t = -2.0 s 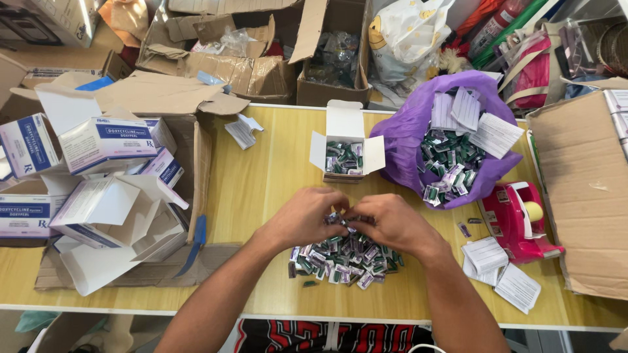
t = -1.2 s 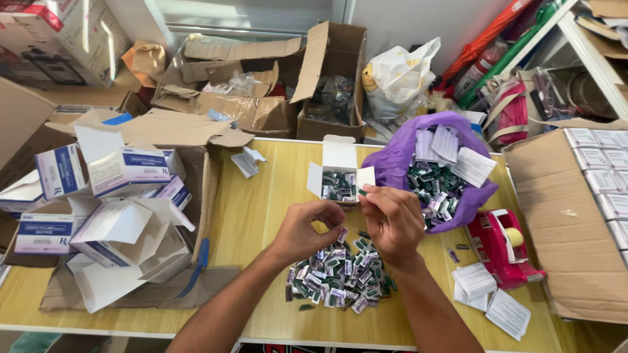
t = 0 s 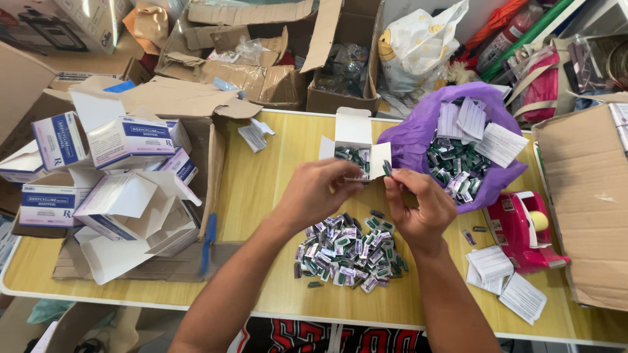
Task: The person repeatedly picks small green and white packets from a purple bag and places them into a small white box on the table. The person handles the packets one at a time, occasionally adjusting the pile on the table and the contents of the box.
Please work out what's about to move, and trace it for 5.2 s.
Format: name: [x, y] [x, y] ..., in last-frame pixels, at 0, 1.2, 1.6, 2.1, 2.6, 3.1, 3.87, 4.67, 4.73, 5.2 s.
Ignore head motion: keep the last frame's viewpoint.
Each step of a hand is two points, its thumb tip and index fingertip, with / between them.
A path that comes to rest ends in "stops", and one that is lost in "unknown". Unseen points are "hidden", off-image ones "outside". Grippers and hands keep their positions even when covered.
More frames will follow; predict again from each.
green and white packet: hidden hidden hidden hidden [360, 181] [354, 214] [368, 195] [388, 175] hidden hidden
bunch of green and white packets: hidden hidden hidden [345, 229] [346, 181] [337, 206] [334, 211] [330, 157] [326, 165] [338, 189]
left hand: [359, 190]/[357, 177] [355, 177]/[348, 168] [354, 173]/[353, 168] [338, 242]/[354, 220] [358, 190]/[363, 175] [348, 222]/[346, 207] [349, 229]/[351, 218] [343, 160]/[340, 166] [344, 163]/[340, 167] [352, 196]/[351, 187]
right hand: [386, 177]/[397, 175] [374, 180]/[386, 172] [373, 174]/[376, 168] [385, 170]/[389, 167] [364, 192]/[365, 172] [362, 223]/[359, 211] [369, 202]/[366, 191] [380, 178]/[393, 168] [373, 176]/[384, 161] [357, 197]/[360, 184]

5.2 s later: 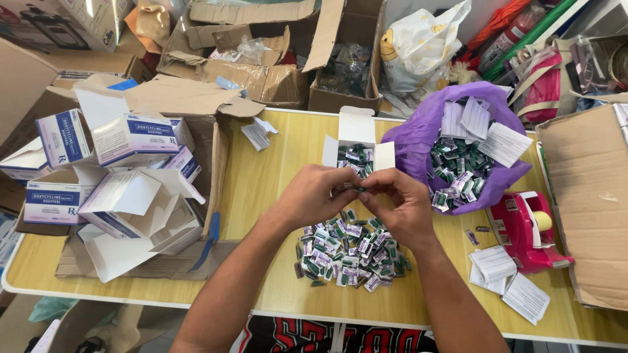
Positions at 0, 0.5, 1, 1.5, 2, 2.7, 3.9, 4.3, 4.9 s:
bunch of green and white packets: [343, 187] [336, 171] [343, 177] [349, 183] hidden hidden hidden hidden hidden
green and white packet: [360, 188] [367, 174] hidden hidden hidden hidden hidden hidden hidden
left hand: [357, 195]/[356, 185] [358, 172]/[345, 171] [348, 159]/[352, 178] [344, 183]/[355, 166] [352, 166]/[356, 163] [353, 247]/[365, 227] [349, 162]/[349, 156] [346, 164]/[346, 157] [363, 176]/[365, 169]
right hand: [362, 196]/[366, 183] [363, 183]/[370, 166] [384, 189]/[399, 184] [351, 197]/[357, 178] [378, 180]/[387, 175] [388, 174]/[391, 163] [397, 175]/[407, 173] [385, 170]/[389, 166] [385, 182]/[391, 177]

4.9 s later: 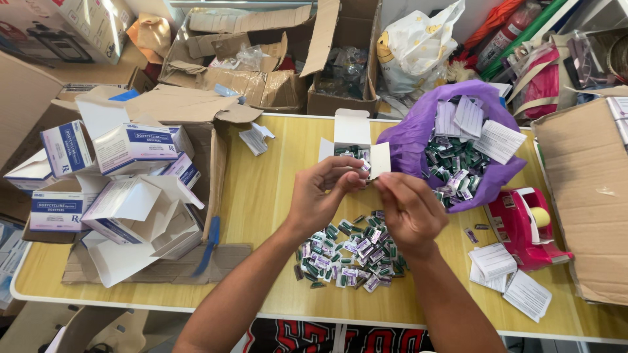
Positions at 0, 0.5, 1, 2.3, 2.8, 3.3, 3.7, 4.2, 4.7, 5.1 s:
bunch of green and white packets: hidden hidden [352, 192] [338, 163] [330, 177] [329, 173] [342, 188] [327, 183] [337, 193] [333, 189]
left hand: [356, 177]/[358, 170] [369, 264]/[378, 225] [363, 200]/[365, 189] [338, 163]/[338, 153] [351, 177]/[340, 166] [347, 177]/[336, 167] [351, 177]/[346, 169] [335, 165]/[331, 160] [350, 178]/[350, 176] [346, 172]/[331, 170]
right hand: [378, 182]/[383, 177] [376, 173]/[382, 158] [378, 178]/[381, 161] [378, 178]/[383, 164] [367, 173]/[369, 162] [368, 176]/[375, 167] [352, 191]/[358, 175] [364, 193]/[378, 186] [356, 187]/[360, 177] [361, 182]/[367, 167]

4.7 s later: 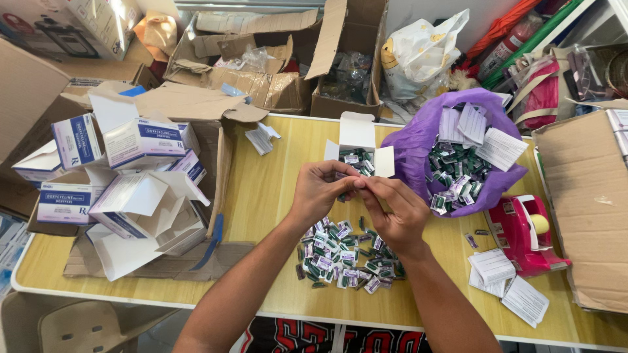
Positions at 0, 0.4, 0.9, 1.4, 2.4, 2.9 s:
left hand: [357, 178]/[357, 177] [353, 172]/[338, 170] [360, 180]/[338, 176] [359, 156]/[353, 149] [346, 251]/[359, 220] [356, 211]/[357, 205]
right hand: [364, 187]/[369, 177] [369, 182]/[375, 168] [355, 193]/[357, 184] [394, 177]/[401, 171] [384, 173]/[386, 168] [377, 180]/[379, 172]

